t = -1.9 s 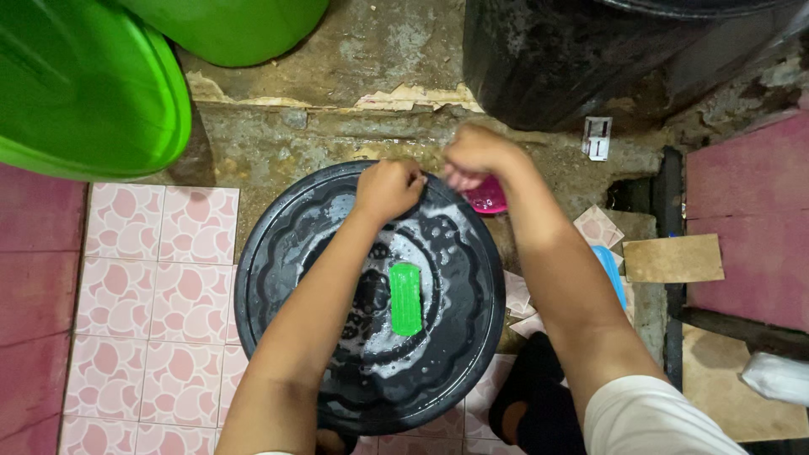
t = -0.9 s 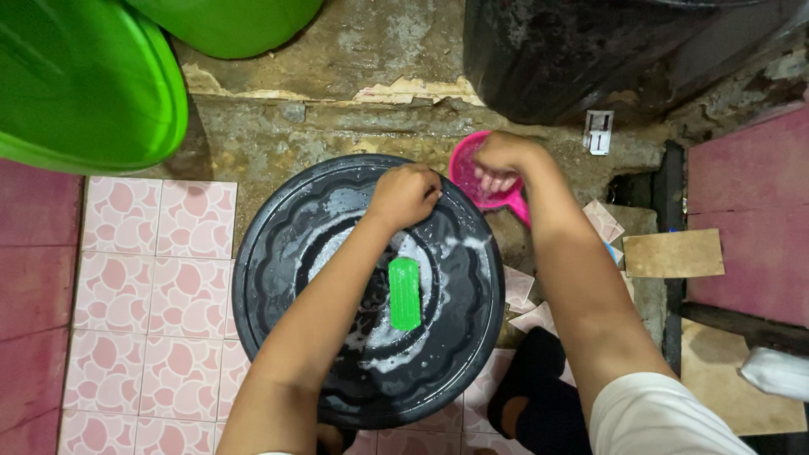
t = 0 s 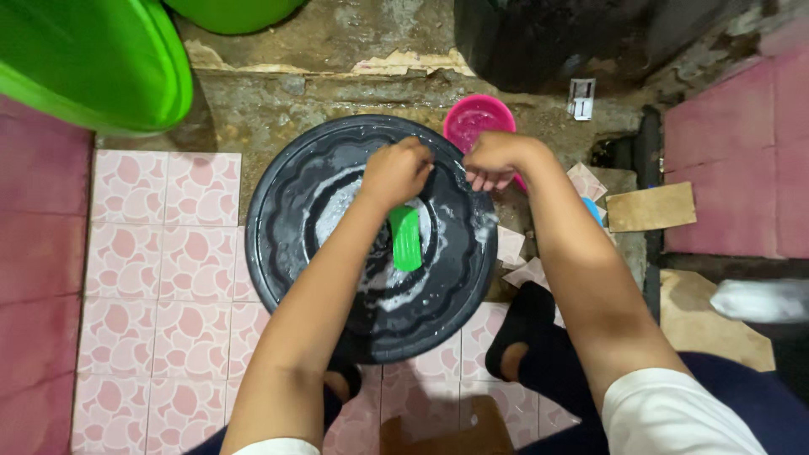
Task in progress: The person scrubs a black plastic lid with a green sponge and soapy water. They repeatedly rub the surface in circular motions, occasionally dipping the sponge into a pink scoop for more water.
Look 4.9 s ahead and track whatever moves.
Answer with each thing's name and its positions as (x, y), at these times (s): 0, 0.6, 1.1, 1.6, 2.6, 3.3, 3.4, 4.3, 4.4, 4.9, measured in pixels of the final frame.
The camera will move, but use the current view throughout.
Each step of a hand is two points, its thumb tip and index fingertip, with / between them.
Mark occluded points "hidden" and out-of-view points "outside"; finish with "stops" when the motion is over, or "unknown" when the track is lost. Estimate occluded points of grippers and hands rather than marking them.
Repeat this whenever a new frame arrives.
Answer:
black plastic lid: (372, 239) (403, 231) (396, 228) (401, 214) (391, 211) (398, 210) (400, 211) (386, 240) (378, 225) (378, 213)
green scrub brush: (406, 238) (435, 248) (436, 246) (432, 239) (436, 243) (435, 244) (432, 245) (624, 171) (610, 183) (587, 198)
left hand: (427, 169)/(426, 165) (383, 237)/(382, 227) (340, 252)/(338, 246) (314, 266)/(296, 258) (301, 248)/(280, 234) (306, 250)/(282, 239) (309, 255)/(284, 246) (516, 192)/(519, 180) (527, 191)/(528, 179) (526, 201)/(535, 193)
right hand: (466, 162)/(471, 178) (423, 236)/(458, 186) (421, 241)/(453, 194) (420, 234)/(451, 190) (423, 230)/(458, 193) (422, 233)/(454, 194) (420, 234)/(453, 193) (604, 179)/(615, 151) (592, 194)/(607, 169) (570, 215)/(583, 196)

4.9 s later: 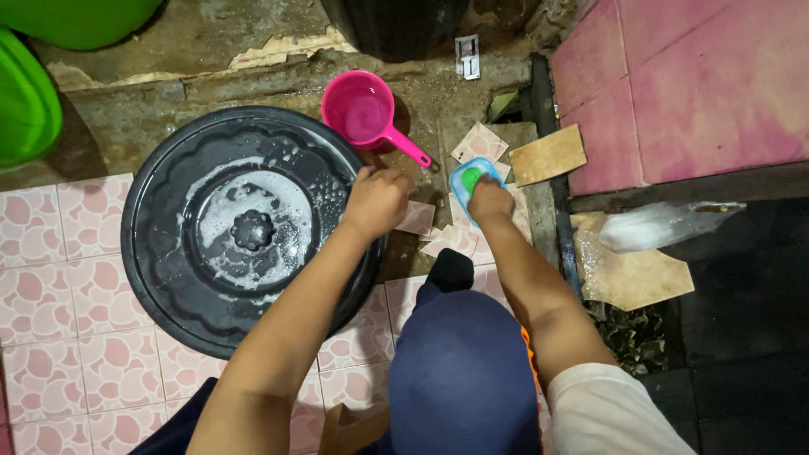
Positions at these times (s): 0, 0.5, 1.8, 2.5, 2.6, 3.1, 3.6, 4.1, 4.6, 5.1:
black plastic lid: (254, 233) (256, 245) (266, 233) stops
green scrub brush: (473, 182) (489, 177) (328, 249) (323, 249) (325, 212) (319, 287) (336, 189) (342, 202) (327, 268) (351, 197)
left hand: (400, 196)/(407, 188) (297, 207)/(297, 204) (281, 247)/(246, 215) stops
right hand: (474, 200)/(483, 179) (486, 192)/(502, 180) (327, 271)/(314, 239) (320, 269)/(312, 239) (321, 233)/(311, 202) (319, 303)/(307, 273) (331, 206)/(322, 176) (334, 220)/(329, 186) (303, 302)/(317, 256) (324, 221)/(340, 181)

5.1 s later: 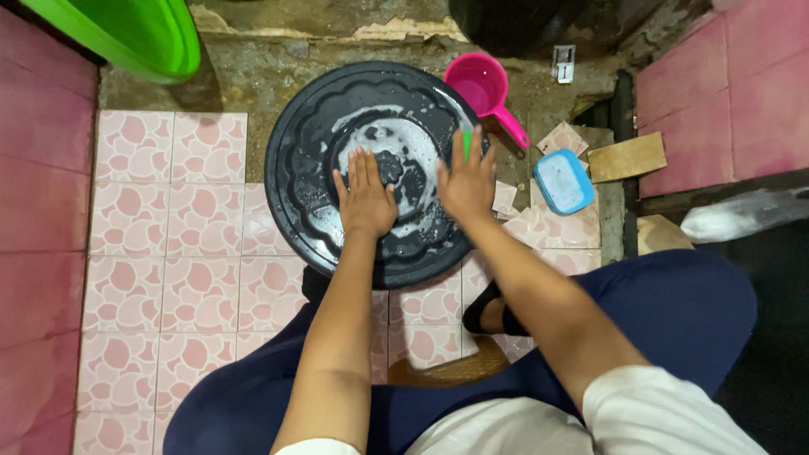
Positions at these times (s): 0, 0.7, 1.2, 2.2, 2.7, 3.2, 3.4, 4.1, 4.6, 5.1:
green scrub brush: (468, 144) (467, 135) (460, 144) (452, 150) (461, 117) (451, 184) (468, 128) (469, 139) (446, 200) (470, 143)
right hand: (438, 163)/(461, 129) (436, 151)/(460, 116) (430, 165)/(453, 129) (425, 175)/(445, 136) (433, 138)/(453, 100) (423, 208)/(443, 172) (441, 148)/(462, 114) (440, 154)/(464, 123) (408, 222)/(441, 185) (431, 158)/(465, 127)

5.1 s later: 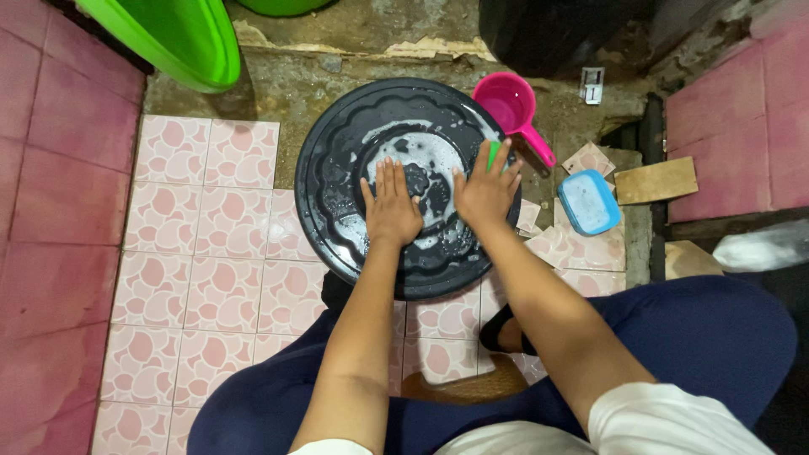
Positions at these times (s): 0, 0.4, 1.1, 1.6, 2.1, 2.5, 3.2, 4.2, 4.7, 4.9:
green scrub brush: (494, 155) (492, 177) (492, 193) (474, 199) (484, 127) (476, 199) (478, 202) (479, 154) (481, 159) (487, 170)
right hand: (455, 169)/(490, 139) (453, 194)/(487, 164) (450, 207)/(488, 178) (437, 221)/(468, 187) (454, 149)/(478, 114) (446, 224)/(467, 186) (440, 227)/(470, 189) (449, 177)/(471, 142) (451, 184)/(474, 146) (456, 192)/(479, 156)

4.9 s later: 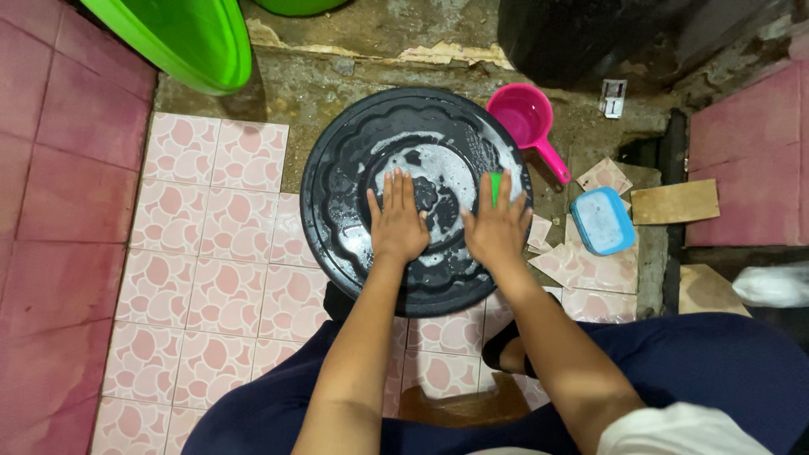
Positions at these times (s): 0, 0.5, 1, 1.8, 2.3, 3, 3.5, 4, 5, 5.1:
green scrub brush: (496, 188) (485, 147) (474, 129) (465, 134) (489, 172) (469, 134) (457, 130) (495, 173) (498, 167) (481, 143)
right hand: (462, 210)/(488, 173) (455, 172)/(478, 131) (445, 153)/(464, 114) (439, 158)/(457, 121) (455, 193)/(480, 156) (443, 157)/(459, 121) (432, 154)/(446, 118) (462, 192)/(485, 158) (464, 187)/(491, 154) (449, 162)/(472, 128)

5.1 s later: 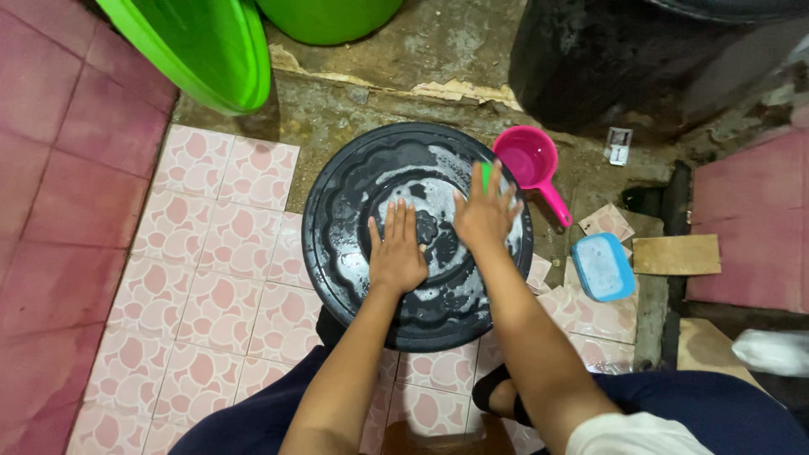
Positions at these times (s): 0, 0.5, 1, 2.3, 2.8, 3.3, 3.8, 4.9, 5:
green scrub brush: (487, 177) (500, 187) (432, 146) (504, 199) (456, 151) (477, 169) (506, 194) (498, 192) (478, 167)
right hand: (454, 193)/(478, 162) (464, 200)/(494, 171) (408, 171)/(421, 135) (469, 212)/(496, 183) (432, 171)/(446, 139) (448, 188)/(468, 156) (474, 210)/(500, 180) (464, 208)/(491, 175) (447, 190)/(468, 154)

